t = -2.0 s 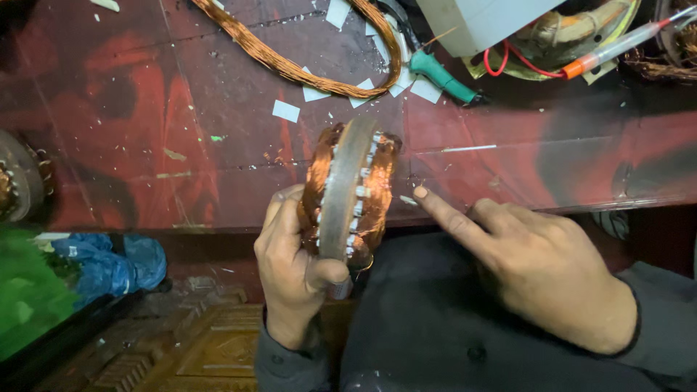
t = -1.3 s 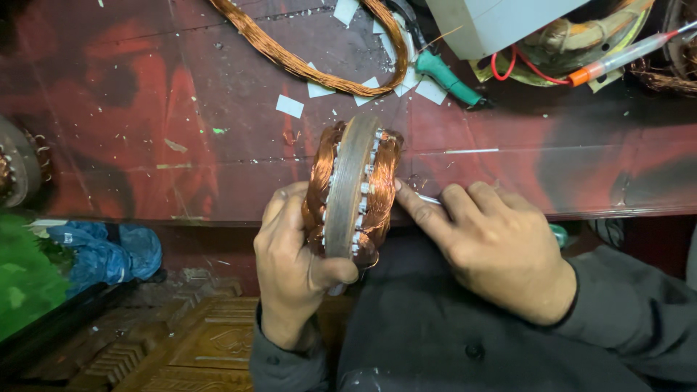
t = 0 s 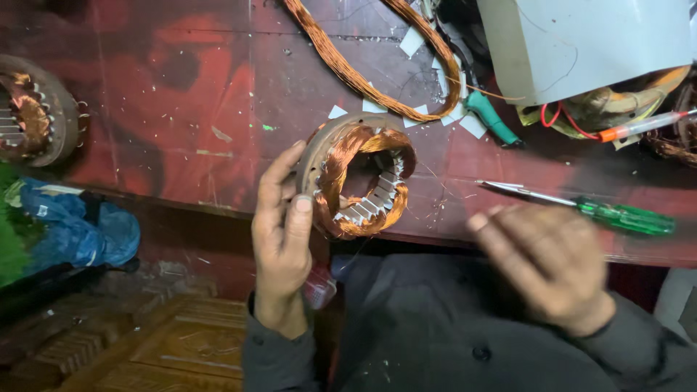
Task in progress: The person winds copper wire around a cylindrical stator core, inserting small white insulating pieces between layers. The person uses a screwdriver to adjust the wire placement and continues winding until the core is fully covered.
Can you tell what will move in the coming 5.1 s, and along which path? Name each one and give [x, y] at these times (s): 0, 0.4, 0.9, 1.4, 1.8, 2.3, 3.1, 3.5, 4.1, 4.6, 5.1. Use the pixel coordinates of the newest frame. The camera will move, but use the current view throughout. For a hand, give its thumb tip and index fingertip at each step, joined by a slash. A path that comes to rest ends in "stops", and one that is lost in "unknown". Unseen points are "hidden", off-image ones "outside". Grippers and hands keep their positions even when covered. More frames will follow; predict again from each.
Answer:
copper-wound stator core: [355, 175] [342, 171] [328, 168] [314, 220] stops
loop of copper wire: [381, 54] [381, 54] [381, 54] [381, 54] outside outside [569, 136] [546, 155] [553, 170] [602, 172] [574, 224]
left hand: [305, 195]/[294, 148] [347, 189]/[296, 136] [322, 153]/[304, 119] [249, 36]/[224, 18] outside outside [311, 199]/[381, 138] [243, 130]/[279, 104] [193, 237]/[243, 59] [411, 240]/[490, 244] [430, 185]/[466, 147]
right hand: [494, 238]/[475, 209] [449, 242]/[432, 213] [484, 264]/[483, 217] outside outside outside [654, 95]/[662, 38] [639, 149]/[655, 97] [651, 164]/[683, 110] outside [665, 111]/outside

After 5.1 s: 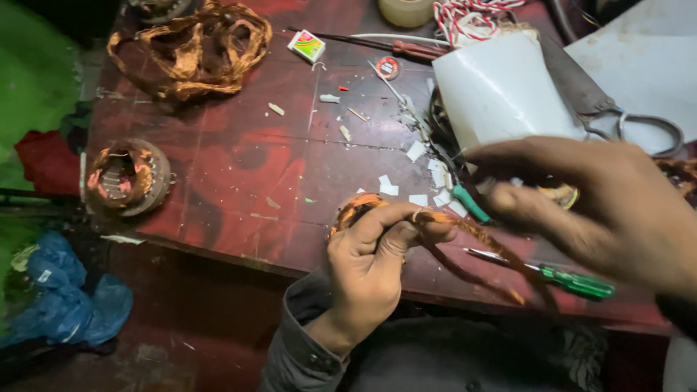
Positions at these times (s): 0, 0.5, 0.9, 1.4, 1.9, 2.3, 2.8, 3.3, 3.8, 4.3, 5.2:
loop of copper wire: [485, 259] [495, 272] [489, 263] [474, 239] [464, 213] [473, 208] [465, 220] [449, 221] [434, 214] [428, 210] [413, 197]
left hand: [410, 225]/[425, 212] [415, 227]/[432, 217] [411, 223]/[424, 212] [400, 210]/[409, 201] [384, 189]/[394, 176] [393, 191]/[402, 174] [389, 190]/[397, 177] [390, 189]/[398, 180] [381, 188]/[383, 170] [375, 182]/[376, 165] [349, 172]/[355, 157]
right hand: [490, 196]/[471, 158] [482, 145]/[469, 144] [519, 99]/[499, 106] [579, 137]/[561, 140] [612, 243]/[615, 234] [515, 243]/[516, 229] [573, 320]/[558, 311] [620, 309]/[598, 303] [575, 344]/[561, 334] [632, 353]/[615, 348] [687, 322]/[680, 256]

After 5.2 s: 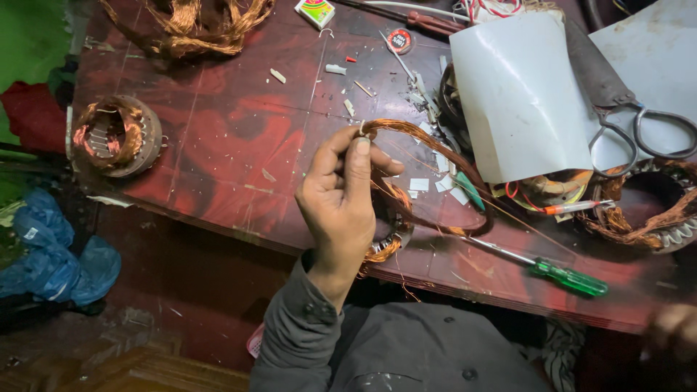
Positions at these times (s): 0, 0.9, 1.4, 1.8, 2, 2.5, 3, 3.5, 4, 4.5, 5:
loop of copper wire: [427, 180] [479, 267] [544, 346] [549, 338] [504, 302] [493, 283] [590, 348] [550, 345] [440, 294] [411, 277] [420, 278]
left hand: [361, 148]/[368, 132] [426, 279]/[433, 248] outside outside outside [344, 343]/[383, 374] outside [417, 390]/outside [328, 307]/[363, 318] [311, 288]/[331, 302] [320, 294]/[335, 265]
right hand: outside [495, 262]/[490, 233] [571, 273]/[583, 234] [595, 230]/[602, 211] [578, 192]/[580, 178] [571, 256]/[603, 205] [540, 388]/[548, 378] [463, 372]/[466, 355] [458, 306]/[475, 291] [463, 278]/[463, 268] [481, 279]/[457, 276]

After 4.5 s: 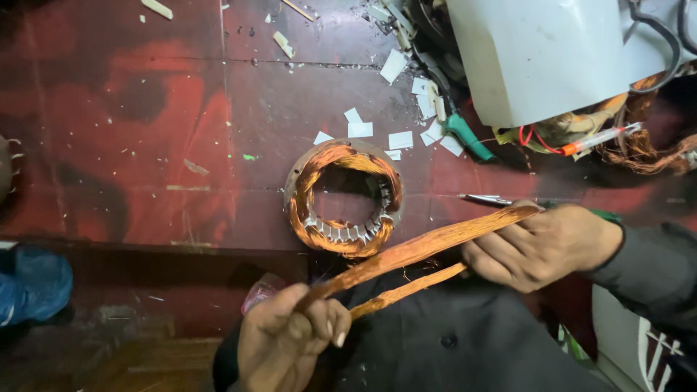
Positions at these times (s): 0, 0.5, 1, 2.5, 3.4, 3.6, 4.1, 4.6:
loop of copper wire: [419, 265] [431, 267] [469, 303] [481, 280] [472, 262] [458, 271] [437, 292] [464, 272]
left hand: [299, 320]/[327, 319] [312, 319]/[323, 283] [385, 331]/[396, 352] [351, 309]/[384, 309] [326, 324]/[362, 351] [308, 339]/[344, 365] [283, 353]/[318, 384] [340, 335]/[367, 334]
right hand: [479, 244]/[478, 234] [500, 242]/[472, 244] [405, 187]/[387, 141] [603, 121]/[584, 122] [443, 308]/[451, 295] [454, 301]/[466, 293] [495, 269]/[504, 260] [490, 339]/[471, 330]

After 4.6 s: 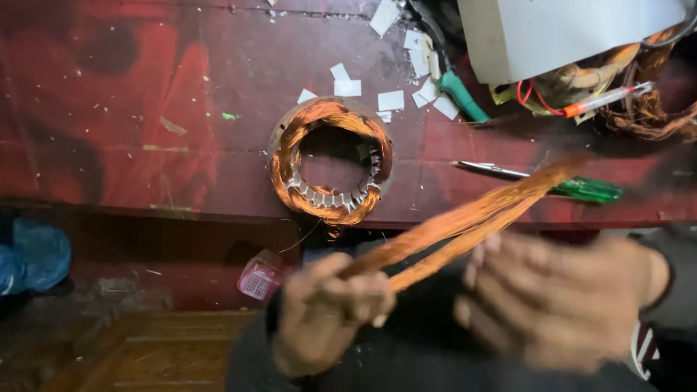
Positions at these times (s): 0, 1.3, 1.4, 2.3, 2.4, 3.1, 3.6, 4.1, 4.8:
loop of copper wire: [463, 231] [443, 259] [446, 253] [458, 213] [450, 217] [413, 271] [432, 236] [452, 254] [498, 259]
left hand: [330, 290]/[358, 291] [342, 304]/[363, 271] [330, 306]/[348, 271] [295, 266]/[321, 303] [299, 268]/[317, 306] [249, 305]/[263, 340] [335, 285]/[337, 314] [320, 304]/[342, 298] [377, 319]/[415, 297]
right hand: [486, 300]/[467, 289] [492, 209]/[517, 188] [497, 214]/[524, 186] [410, 271]/[384, 245] [403, 267]/[384, 245] [470, 274]/[489, 242] [495, 205]/[471, 166] [443, 205]/[466, 158] [421, 306]/[422, 257]

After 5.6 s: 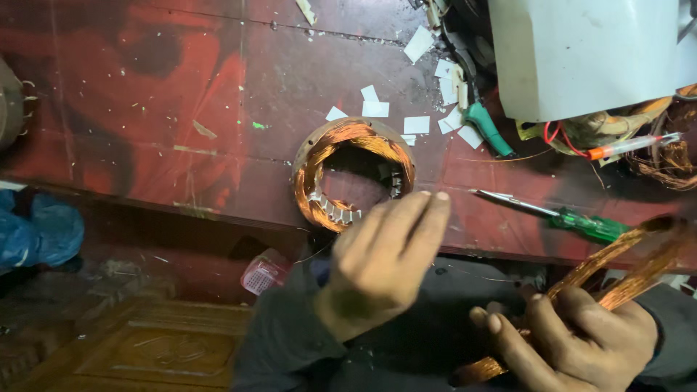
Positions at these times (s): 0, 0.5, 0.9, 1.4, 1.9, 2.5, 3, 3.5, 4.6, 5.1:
loop of copper wire: [577, 299] [581, 287] [579, 285] [588, 295] [577, 294] [517, 236] [499, 216] [542, 273] [535, 198] [537, 212]
left hand: [425, 225]/[434, 197] [425, 238]/[430, 221] [390, 235]/[399, 226] [405, 201]/[415, 169] [417, 193]/[418, 176] [335, 213]/[324, 205] [330, 178]/[314, 149] [412, 209]/[393, 182] [396, 212]/[393, 212] [403, 218]/[388, 208]
right hand: [489, 298]/[488, 309] [493, 286]/[507, 294] [494, 296]/[509, 300] [502, 292]/[518, 295] [494, 294]/[508, 296] [476, 221]/[468, 210] [471, 241]/[456, 225] [520, 280]/[508, 250] [476, 219]/[433, 202] [491, 233]/[456, 213]

